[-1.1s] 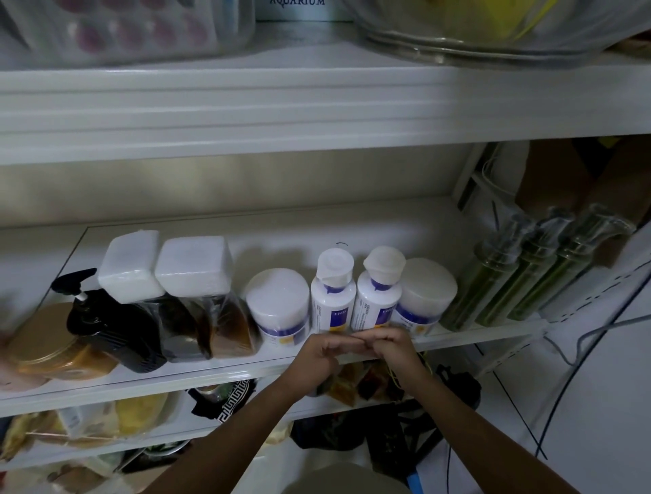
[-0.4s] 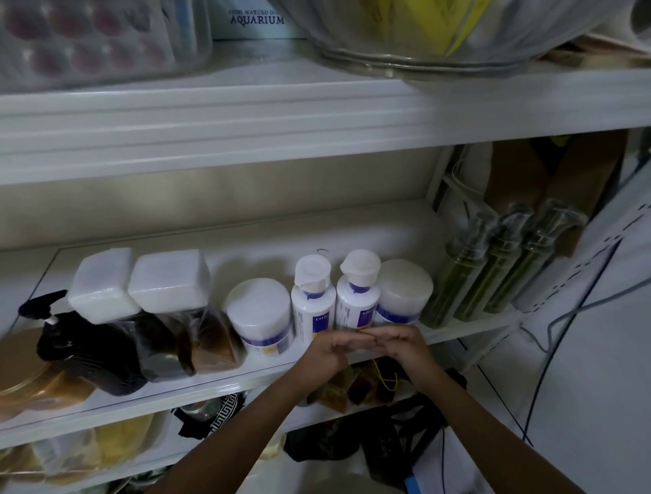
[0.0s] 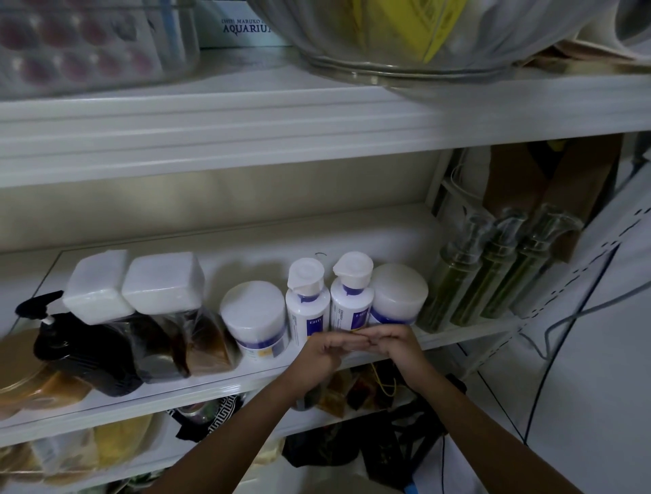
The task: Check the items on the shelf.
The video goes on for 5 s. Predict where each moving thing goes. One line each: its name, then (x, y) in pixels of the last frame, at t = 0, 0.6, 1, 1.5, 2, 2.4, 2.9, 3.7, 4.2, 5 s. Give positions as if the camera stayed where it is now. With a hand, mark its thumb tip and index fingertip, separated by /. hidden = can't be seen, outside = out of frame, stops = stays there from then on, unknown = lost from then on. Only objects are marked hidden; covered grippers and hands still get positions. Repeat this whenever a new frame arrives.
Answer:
left hand: (341, 362)/(366, 338) (357, 358)/(376, 345) (365, 359)/(389, 344) (380, 365)/(406, 336) (390, 361)/(413, 336) (409, 354)/(436, 329) (416, 354)/(441, 327) (442, 347)/(465, 319) (476, 342)/(503, 312) (454, 339)/(477, 316)
right hand: (373, 343)/(356, 333) (384, 352)/(370, 343) (397, 352)/(384, 342) (410, 342)/(393, 331) (414, 338)/(396, 328) (438, 331)/(423, 323) (440, 328)/(423, 321) (465, 320)/(454, 312) (492, 319)/(479, 311) (477, 319)/(465, 310)

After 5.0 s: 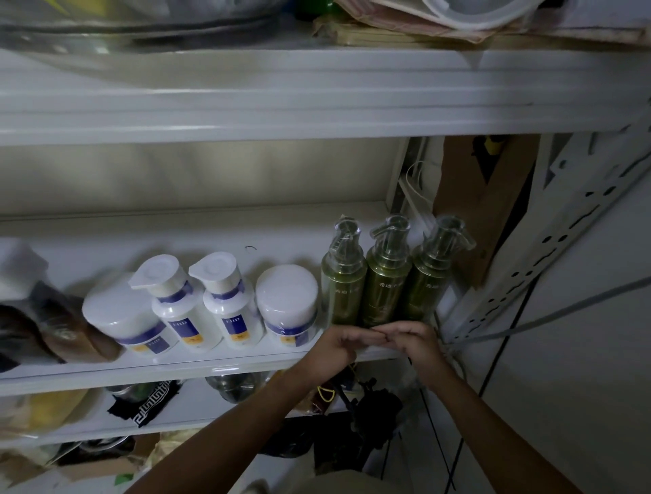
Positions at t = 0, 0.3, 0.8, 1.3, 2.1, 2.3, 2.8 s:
left hand: (352, 359)/(383, 336) (346, 359)/(377, 339) (330, 360)/(358, 341) (305, 367)/(333, 344) (260, 366)/(278, 356) (238, 358)/(255, 353) (212, 365)/(228, 356)
right hand: (389, 339)/(371, 329) (385, 343)/(366, 330) (366, 342)/(347, 333) (341, 347)/(321, 335) (285, 362)/(266, 345) (264, 360)/(241, 345) (239, 361)/(212, 349)

